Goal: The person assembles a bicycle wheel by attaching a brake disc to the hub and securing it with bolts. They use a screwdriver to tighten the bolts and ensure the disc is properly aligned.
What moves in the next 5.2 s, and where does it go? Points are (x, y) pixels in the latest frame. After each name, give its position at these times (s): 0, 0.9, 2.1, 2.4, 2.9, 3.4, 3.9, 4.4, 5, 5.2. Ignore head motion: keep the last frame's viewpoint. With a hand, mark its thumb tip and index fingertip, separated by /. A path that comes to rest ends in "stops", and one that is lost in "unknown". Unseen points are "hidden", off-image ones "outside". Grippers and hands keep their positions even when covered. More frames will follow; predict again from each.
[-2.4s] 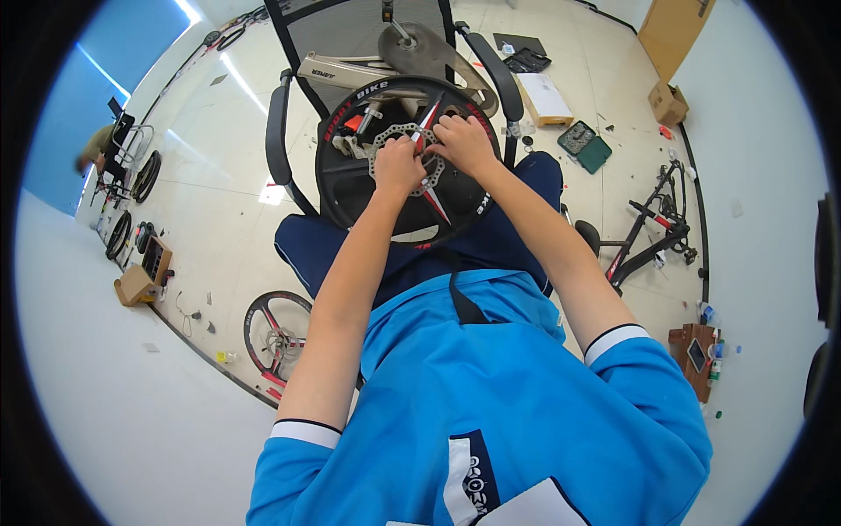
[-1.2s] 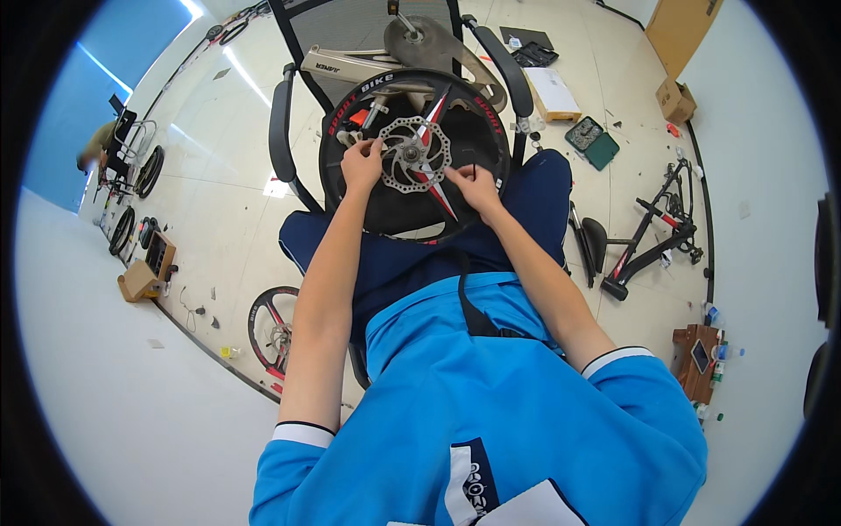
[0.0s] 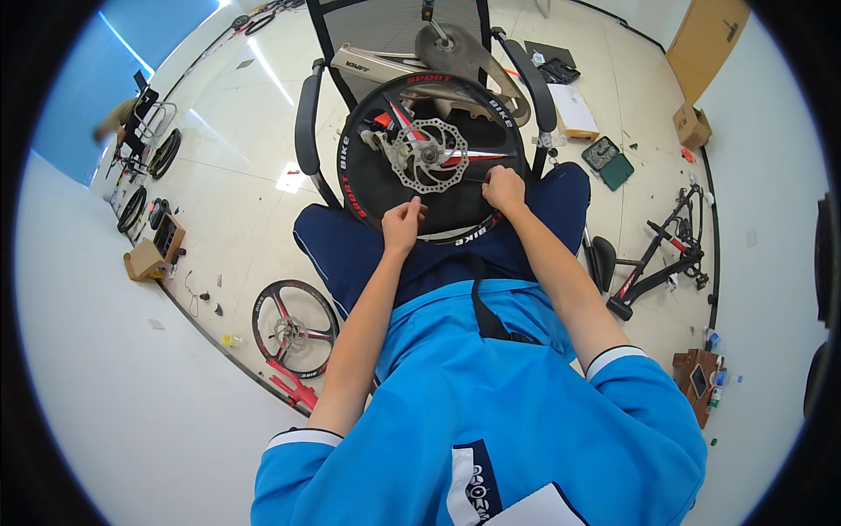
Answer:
black L-shaped hex key: (476, 181) (466, 204) (462, 214) (463, 214) (464, 214) (463, 214) (462, 215) (462, 213) (450, 164) (442, 163)
left hand: (418, 198)/(425, 211) (453, 226)/(453, 223) (434, 164)/(432, 160) stops
right hand: (485, 184)/(490, 180) (460, 216)/(459, 226) (460, 228)/(461, 235) (461, 228)/(463, 234) (458, 227)/(460, 234) (460, 228)/(462, 233) (459, 230)/(464, 235) (461, 222)/(462, 231) (457, 152)/(450, 166) (442, 155)/(441, 161)

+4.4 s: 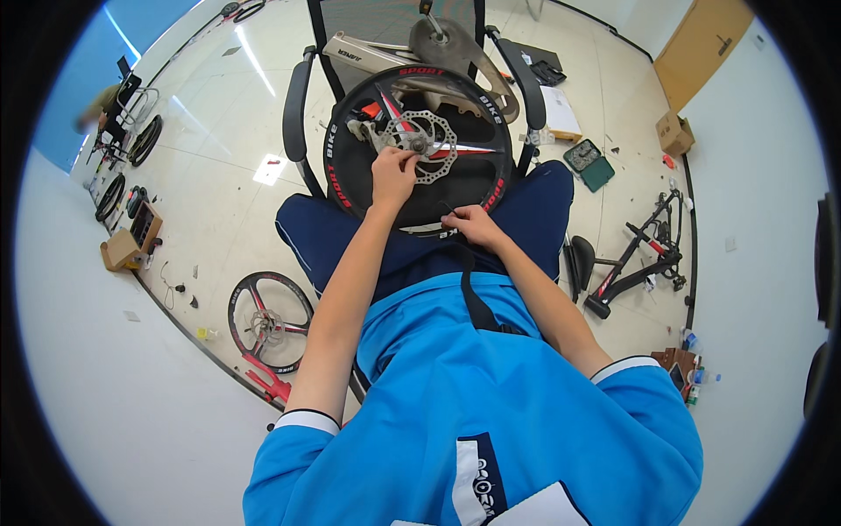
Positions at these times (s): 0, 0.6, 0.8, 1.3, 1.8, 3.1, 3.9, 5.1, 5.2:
black L-shaped hex key: (447, 208) (438, 158) (431, 157) (422, 151) (429, 147) (420, 141) (414, 147) (420, 142) (420, 143)
right hand: (445, 217)/(446, 226) (446, 147)/(438, 160) (431, 149)/(429, 155) (419, 154)/(421, 154) (419, 156)/(429, 157) (412, 149)/(418, 146) (415, 148)/(408, 139) (417, 147)/(417, 140) (418, 147)/(418, 139)

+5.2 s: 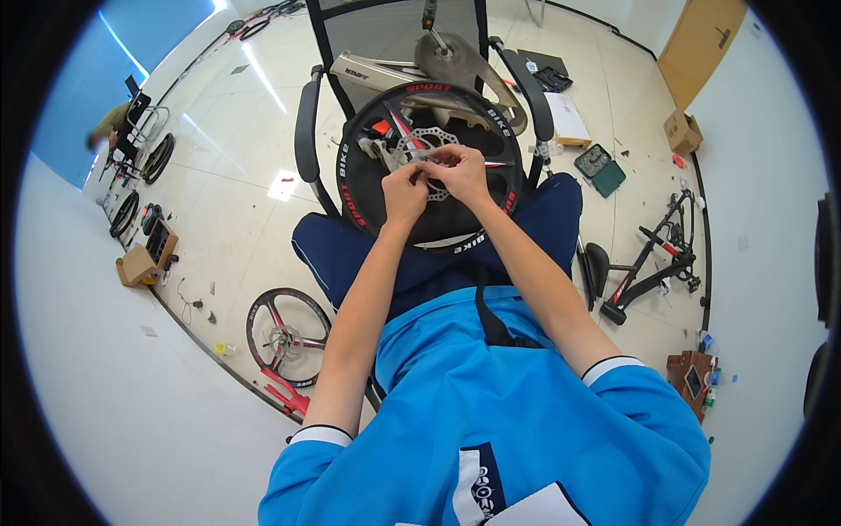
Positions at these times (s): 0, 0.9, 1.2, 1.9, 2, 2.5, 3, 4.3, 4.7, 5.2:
black L-shaped hex key: (430, 159) (428, 159) (440, 150) (433, 167) (433, 167) (441, 175) (443, 167) hidden hidden hidden
left hand: (425, 171)/(425, 166) (426, 168)/(424, 162) (413, 162)/(416, 160) (428, 175)/(428, 169) (427, 177)/(428, 170) (426, 175)/(427, 172) (426, 177)/(425, 177) (394, 201)/(398, 203) (369, 201)/(377, 200) (378, 201)/(387, 205)
right hand: (429, 163)/(428, 155) (424, 162)/(424, 154) (441, 153)/(441, 146) (440, 174)/(440, 170) (441, 175)/(442, 172) (451, 179)/(454, 176) (452, 167)/(456, 162) (424, 224)/(428, 201) (393, 201)/(410, 192) (377, 178)/(396, 176)

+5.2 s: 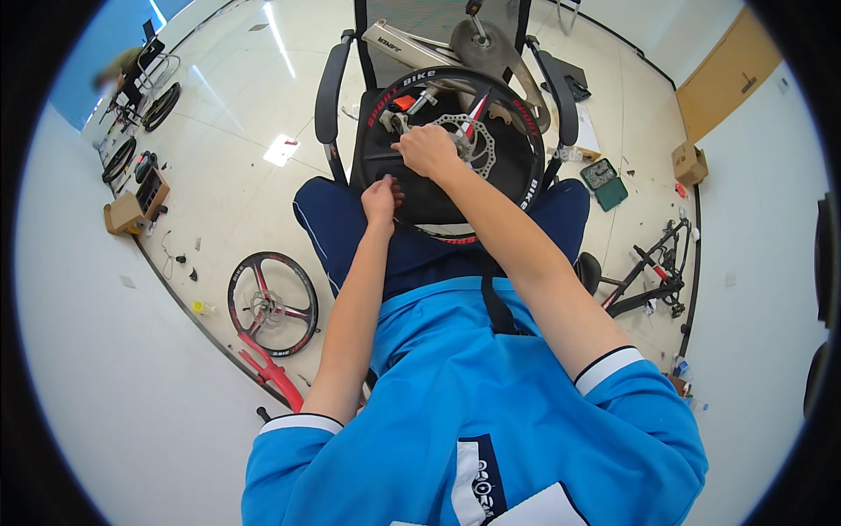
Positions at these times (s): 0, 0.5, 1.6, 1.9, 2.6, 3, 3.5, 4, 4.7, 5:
black three-spoke bicycle wheel with brake disc: (451, 150) (451, 147) (451, 150) (450, 152) (462, 117) (456, 146) (456, 102) (460, 114) stops
black L-shaped hex key: hidden hidden (517, 173) (491, 134) (525, 128) (514, 155) (520, 123) (554, 103) (558, 80) (557, 84)
left hand: (389, 175)/(397, 180) (395, 179)/(401, 181) (413, 170)/(414, 176) (419, 149)/(414, 154) (428, 137)/(428, 139) (430, 166)/(429, 166) (422, 97)/(433, 118) (439, 115)/(438, 141) (441, 119)/(437, 148) (442, 120)/(437, 149)
right hand: (395, 151)/(414, 152) (395, 142)/(415, 142) (505, 168)/(502, 179) (475, 143)/(482, 152) (503, 133)/(508, 135) (492, 158)/(496, 162) (496, 126)/(500, 127) (529, 100)/(534, 94) (530, 71)/(528, 73) (528, 75)/(526, 77)

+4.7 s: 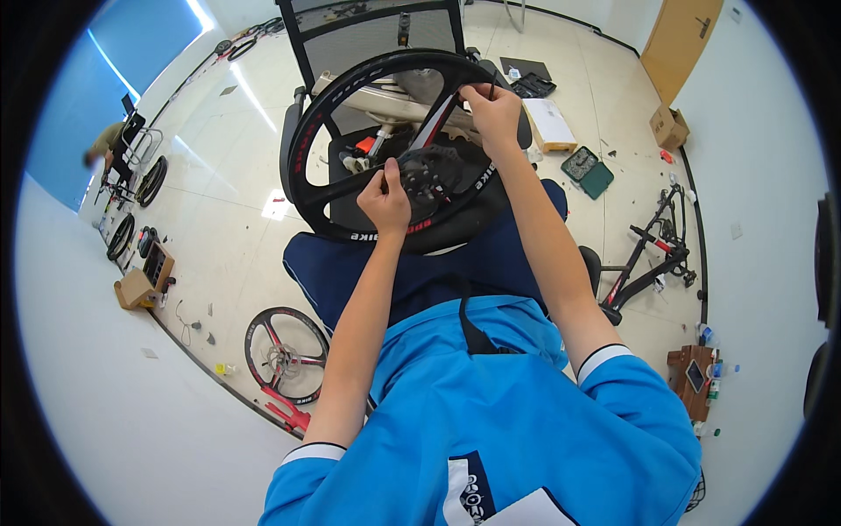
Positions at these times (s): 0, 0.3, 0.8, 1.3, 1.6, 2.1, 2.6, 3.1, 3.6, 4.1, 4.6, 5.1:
black L-shaped hex key: (493, 88) (493, 92) (494, 112) (461, 104) (461, 103) (474, 128) (462, 153) (482, 119) (465, 127) (460, 134) (463, 124) (451, 126)
left hand: (388, 159)/(394, 186) (389, 161)/(394, 188) (395, 164)/(396, 192) (391, 161)/(391, 190) (392, 161)/(392, 191) (401, 160)/(395, 189) (403, 163)/(396, 192) (399, 171)/(393, 199) (408, 170)/(397, 199) (409, 169)/(398, 198) (400, 161)/(391, 191) (406, 163)/(396, 193)
right hand: (463, 88)/(462, 90) (462, 92)/(462, 94) (465, 116)/(467, 119) (447, 114)/(463, 98) (452, 105)/(456, 101) (469, 137)/(472, 132) (479, 166)/(483, 162) (482, 128)/(491, 121) (459, 133)/(462, 124) (464, 139)/(463, 127) (448, 130)/(457, 110) (453, 127)/(451, 119)

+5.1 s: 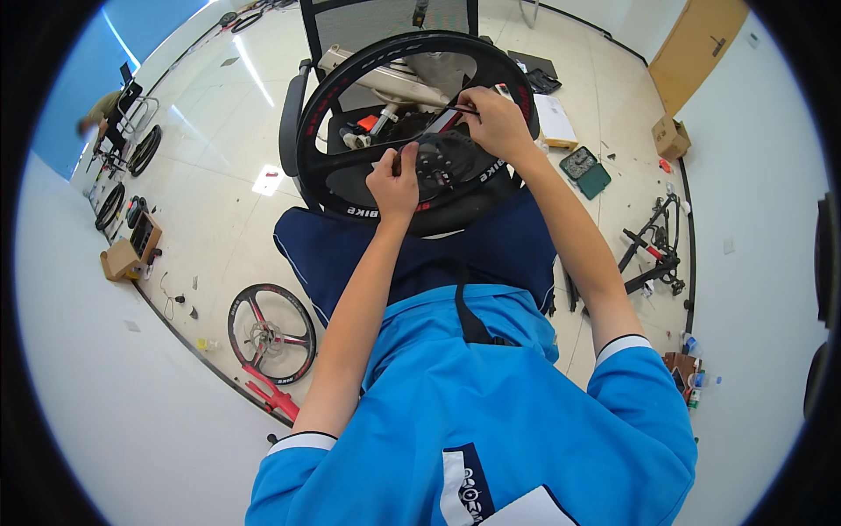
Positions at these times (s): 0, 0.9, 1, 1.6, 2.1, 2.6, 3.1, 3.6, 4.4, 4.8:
black three-spoke bicycle wheel with brake disc: (415, 135) (417, 136) (418, 136) (425, 141) (430, 148) stops
black L-shaped hex key: (463, 109) (463, 113) (464, 117) (475, 137) (468, 141) (467, 127) (467, 133) stops
left hand: (413, 142)/(399, 171) (415, 143)/(399, 172) (416, 144)/(399, 173) (419, 151)/(405, 175) (432, 159)/(413, 185) (433, 160)/(414, 186) (436, 157)/(418, 182) (434, 157)/(419, 183) (447, 163)/(427, 188) (450, 165)/(430, 189)
right hand: (464, 110)/(463, 102) (469, 114)/(467, 106) (470, 119)/(468, 110) (481, 141)/(477, 133) (477, 150)/(478, 143) (470, 140)/(472, 134) (469, 142)/(483, 128) (472, 140)/(489, 146) (462, 142)/(476, 145) (460, 147)/(475, 147)

